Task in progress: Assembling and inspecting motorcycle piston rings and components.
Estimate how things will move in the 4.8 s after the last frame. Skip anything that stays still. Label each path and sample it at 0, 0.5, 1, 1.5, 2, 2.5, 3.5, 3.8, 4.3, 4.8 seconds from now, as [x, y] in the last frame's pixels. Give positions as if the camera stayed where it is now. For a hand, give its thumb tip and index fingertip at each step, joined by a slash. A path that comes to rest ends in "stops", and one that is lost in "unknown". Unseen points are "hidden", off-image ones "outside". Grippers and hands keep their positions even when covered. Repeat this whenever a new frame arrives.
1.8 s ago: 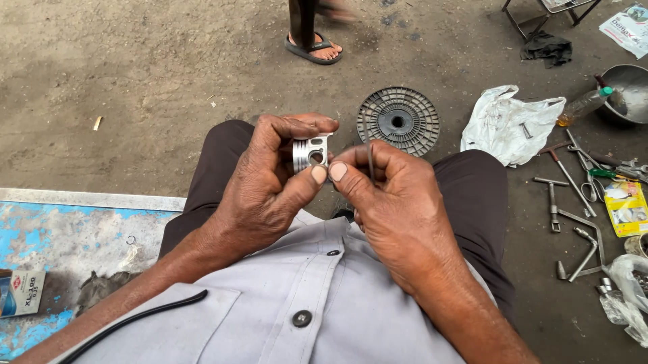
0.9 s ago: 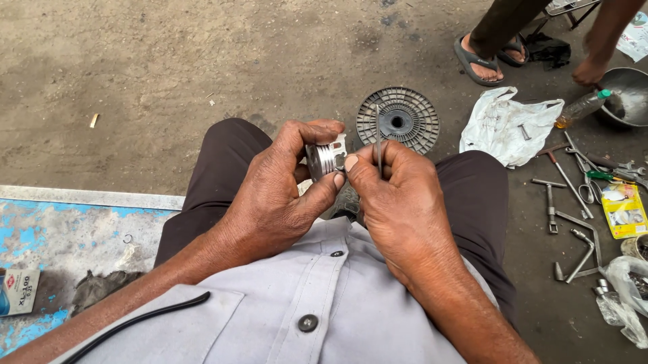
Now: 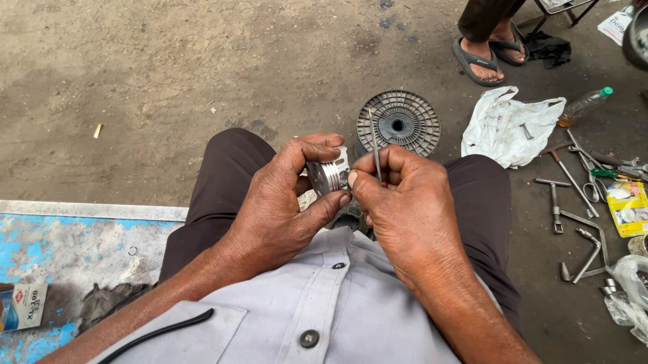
silver motorcycle piston: [329, 173] [324, 174] [327, 171] [314, 176] [285, 215] [292, 222] [292, 222] [293, 223] [297, 224] [301, 228]
red-handled flat screwdriver: [377, 162] [369, 163] [382, 164] [363, 161] [308, 208] [309, 211] [307, 211] [307, 211] [310, 211] hidden
small wire circlip: [346, 180] [337, 176] [333, 175] [307, 190] [281, 204] [292, 212] [292, 209] [294, 210] hidden hidden
left hand: [344, 197]/[335, 157] [342, 196]/[331, 156] [336, 185]/[334, 156] [312, 176]/[330, 160] [270, 200]/[302, 187] [280, 208]/[312, 198] [280, 203]/[312, 192] [285, 204]/[315, 195] [291, 201]/[314, 201] [295, 216]/[317, 204]
right hand: [352, 175]/[352, 180] [355, 179]/[349, 175] [342, 174]/[346, 158] [332, 169]/[337, 173] [314, 215]/[316, 202] [309, 226]/[317, 211] [305, 222]/[319, 214] [307, 217]/[313, 202] [312, 218]/[316, 206] [317, 219]/[309, 204]

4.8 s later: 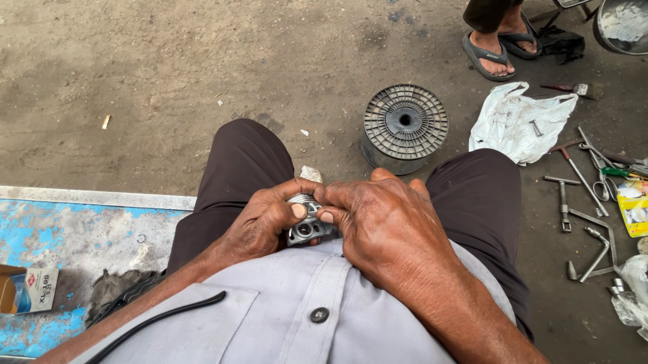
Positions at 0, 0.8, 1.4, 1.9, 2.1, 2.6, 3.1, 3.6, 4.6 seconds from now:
silver motorcycle piston: [307, 221] [313, 227] [313, 225] [311, 231] [311, 231] [308, 218] [286, 188] [310, 172] [314, 190]
red-handled flat screwdriver: hidden hidden hidden hidden hidden [320, 218] [330, 185] [356, 171] [356, 174]
small wire circlip: hidden hidden hidden hidden hidden hidden hidden [315, 172] [317, 189]
left hand: [300, 209]/[323, 198] [304, 217]/[326, 211] [314, 226]/[332, 219] [313, 241]/[329, 228] [313, 245]/[328, 233] [321, 236]/[330, 224] [295, 205]/[307, 179] [314, 179]/[315, 158] [318, 201]/[334, 163]
right hand: [322, 213]/[315, 198] [321, 219]/[319, 219] [322, 232]/[325, 229] [324, 239]/[325, 234] [325, 240]/[329, 240] [328, 224]/[332, 226] [331, 195]/[326, 208] [324, 176]/[328, 185] [327, 180]/[334, 195]

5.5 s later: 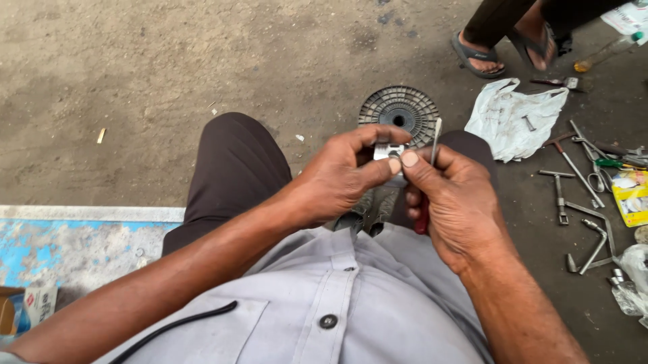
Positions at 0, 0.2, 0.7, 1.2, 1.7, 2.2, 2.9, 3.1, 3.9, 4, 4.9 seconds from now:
silver motorcycle piston: [389, 157] [402, 158] [405, 176] [403, 181] [405, 179] [403, 183] [399, 187] [398, 187] [394, 188] [394, 187] [401, 185]
red-handled flat screwdriver: [433, 160] [443, 158] [441, 186] [441, 174] [438, 166] [441, 172] [440, 176] [437, 176] [431, 177] [430, 176] [442, 186]
small wire circlip: [395, 156] [406, 160] [410, 179] [410, 181] [413, 178] [411, 182] [409, 188] hidden hidden hidden [409, 184]
left hand: [400, 162]/[406, 139] [413, 167]/[414, 145] [414, 181]/[417, 155] [408, 203]/[416, 161] [406, 205]/[414, 162] [408, 210]/[413, 163] [410, 222]/[416, 164] [411, 221]/[415, 166] [406, 217]/[409, 171] [407, 216]/[409, 168] [406, 215]/[412, 157]
right hand: [406, 156]/[407, 167] [415, 160]/[419, 174] [418, 181]/[421, 187] [416, 175]/[421, 186] [418, 170]/[416, 189] [415, 175]/[421, 191] [417, 188]/[418, 194] [415, 184]/[419, 194] [411, 185]/[419, 199] [411, 184]/[418, 193] [417, 189]/[418, 185]

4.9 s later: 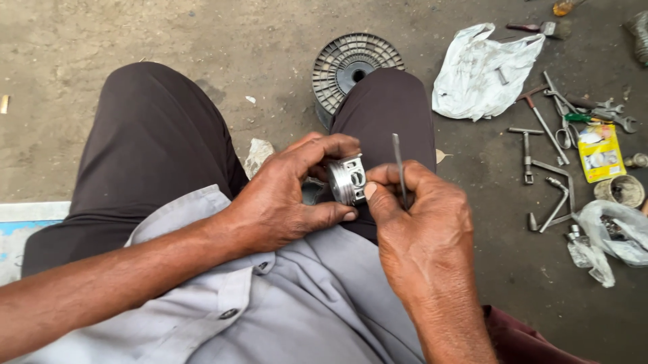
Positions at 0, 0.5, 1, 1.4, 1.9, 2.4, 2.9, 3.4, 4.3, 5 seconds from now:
silver motorcycle piston: [347, 181] [355, 178] [355, 178] [353, 172] [359, 173] [356, 174] [355, 175] [353, 173] [347, 164] [346, 167]
red-handled flat screwdriver: [402, 182] [413, 176] [409, 184] [404, 185] [387, 177] [375, 180] [367, 179] [364, 176] [359, 164] [359, 160]
small wire circlip: [357, 180] [362, 177] [357, 172] [353, 169] [358, 166] [359, 169] [359, 169] [358, 165] hidden hidden
left hand: [353, 221]/[363, 142] [359, 196]/[372, 154] [353, 189]/[366, 157] [344, 174]/[363, 136] [346, 167]/[378, 156] [343, 168]/[376, 164] [341, 167]/[377, 163] [342, 162]/[374, 161] [343, 151]/[369, 151] [339, 151]/[364, 154]
right hand: [368, 187]/[371, 180] [370, 184]/[377, 184] [375, 191]/[371, 189] [370, 190]/[371, 188] [393, 179]/[399, 181] [377, 188]/[388, 183] [369, 187]/[389, 189] [369, 184]/[389, 183] [361, 167]/[379, 177] [366, 162]/[397, 175]

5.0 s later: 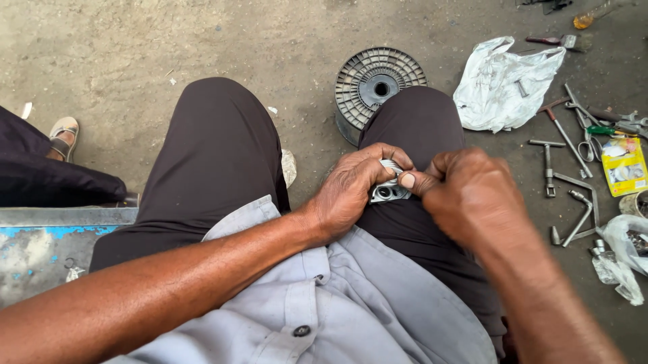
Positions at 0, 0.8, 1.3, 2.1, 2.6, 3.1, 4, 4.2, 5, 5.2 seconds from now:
silver motorcycle piston: [390, 182] [399, 183] [405, 185] [416, 189] [416, 189] [414, 191] [411, 191] [410, 188] [406, 188] [405, 187]
red-handled flat screwdriver: [399, 175] [456, 180] [446, 209] [452, 200] [452, 199] [457, 189] [448, 195] [445, 193] [433, 208] [430, 205]
small wire circlip: hidden hidden hidden [414, 195] [416, 196] [421, 198] [421, 194] [419, 193] [405, 187] [403, 186]
left hand: [385, 167]/[406, 170] [403, 187]/[422, 168] [404, 191]/[425, 164] [413, 201]/[423, 175] [416, 213]/[423, 180] [419, 220]/[423, 178] [418, 221]/[418, 178] [421, 214]/[421, 176] [404, 193]/[422, 165] [404, 195]/[422, 167]
right hand: [407, 178]/[435, 189] [429, 187]/[441, 183] [447, 226]/[444, 203] [422, 203]/[419, 216] [424, 198]/[419, 223] [429, 208]/[428, 225] [437, 204]/[430, 219] [432, 203]/[427, 209] [446, 219]/[448, 213] [442, 215]/[446, 213]

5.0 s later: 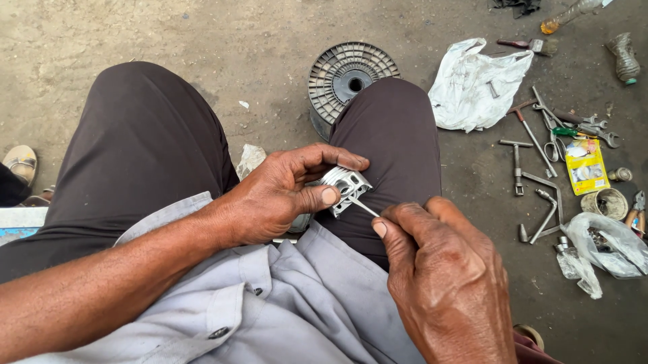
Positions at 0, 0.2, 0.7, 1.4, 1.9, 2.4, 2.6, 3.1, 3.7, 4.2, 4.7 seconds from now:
silver motorcycle piston: [344, 189] [344, 188] [344, 187] [338, 183] [336, 185] [329, 184] [341, 186] [344, 189] [346, 186] [343, 185] [346, 190]
red-handled flat screwdriver: [371, 211] [368, 208] [364, 205] [354, 196] [349, 186] [371, 191] [380, 193] [388, 197] [369, 206] [355, 190] [357, 201]
left hand: [341, 194]/[363, 164] [342, 196]/[364, 166] [341, 194]/[362, 168] [342, 194]/[358, 168] [339, 196]/[350, 175] [341, 198]/[353, 164] [341, 199]/[353, 172] [339, 201]/[355, 173] [347, 192]/[363, 165] [345, 197]/[361, 165] [345, 199]/[361, 170]
right hand: [383, 223]/[388, 216] [379, 218]/[385, 217] [372, 210]/[383, 208] [386, 183]/[366, 179] [370, 182]/[375, 166] [397, 178]/[407, 176] [419, 186]/[431, 190] [370, 211]/[380, 215] [379, 228]/[374, 205] [375, 209]/[365, 199] [375, 219]/[366, 198]

